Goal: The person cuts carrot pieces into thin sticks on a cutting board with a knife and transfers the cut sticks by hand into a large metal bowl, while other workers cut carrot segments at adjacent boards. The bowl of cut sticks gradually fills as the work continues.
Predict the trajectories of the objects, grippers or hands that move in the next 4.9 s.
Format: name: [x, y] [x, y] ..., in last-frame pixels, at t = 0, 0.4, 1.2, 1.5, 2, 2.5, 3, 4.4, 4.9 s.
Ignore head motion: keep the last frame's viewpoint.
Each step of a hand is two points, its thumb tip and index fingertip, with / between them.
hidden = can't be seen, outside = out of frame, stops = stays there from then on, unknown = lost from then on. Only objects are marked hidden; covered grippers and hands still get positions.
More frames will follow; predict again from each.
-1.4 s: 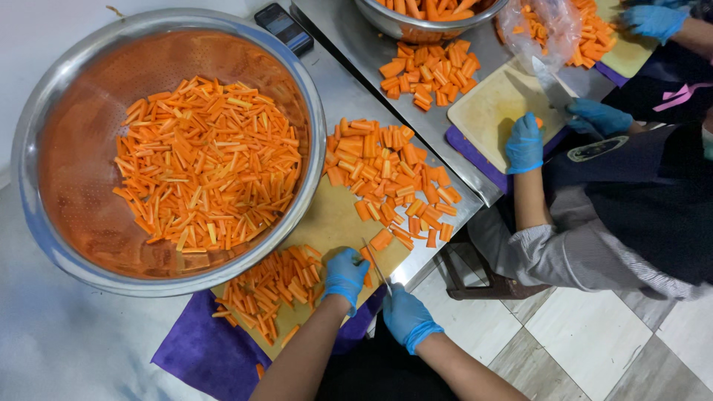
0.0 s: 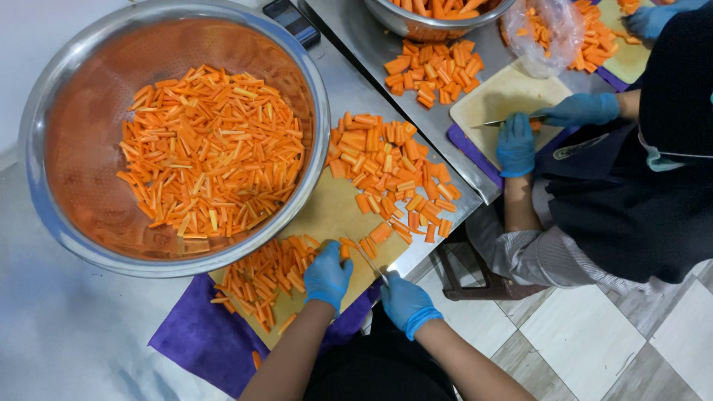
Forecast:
kitchen knife: [372, 265] [364, 271] [353, 253] [353, 253] [414, 225] [401, 249] [401, 242] [365, 251] [366, 252]
flat carrot piece: [381, 233] [381, 233] [381, 233] [381, 233] [381, 233] [381, 233] [356, 233] [353, 235] [353, 238]
left hand: [350, 258]/[338, 246] [354, 259]/[340, 241] [354, 255]/[343, 250] [354, 255]/[338, 248] [382, 243]/[378, 222] [326, 247]/[326, 244] [367, 235]/[351, 226] [356, 239]/[344, 242] [357, 242]/[344, 244]
right hand: [384, 289]/[389, 274] [377, 297]/[385, 287] [369, 272]/[373, 264] [372, 274]/[377, 266] [430, 253]/[426, 250] [417, 272]/[412, 247] [415, 264]/[414, 245] [388, 274]/[389, 265] [391, 276]/[393, 269]

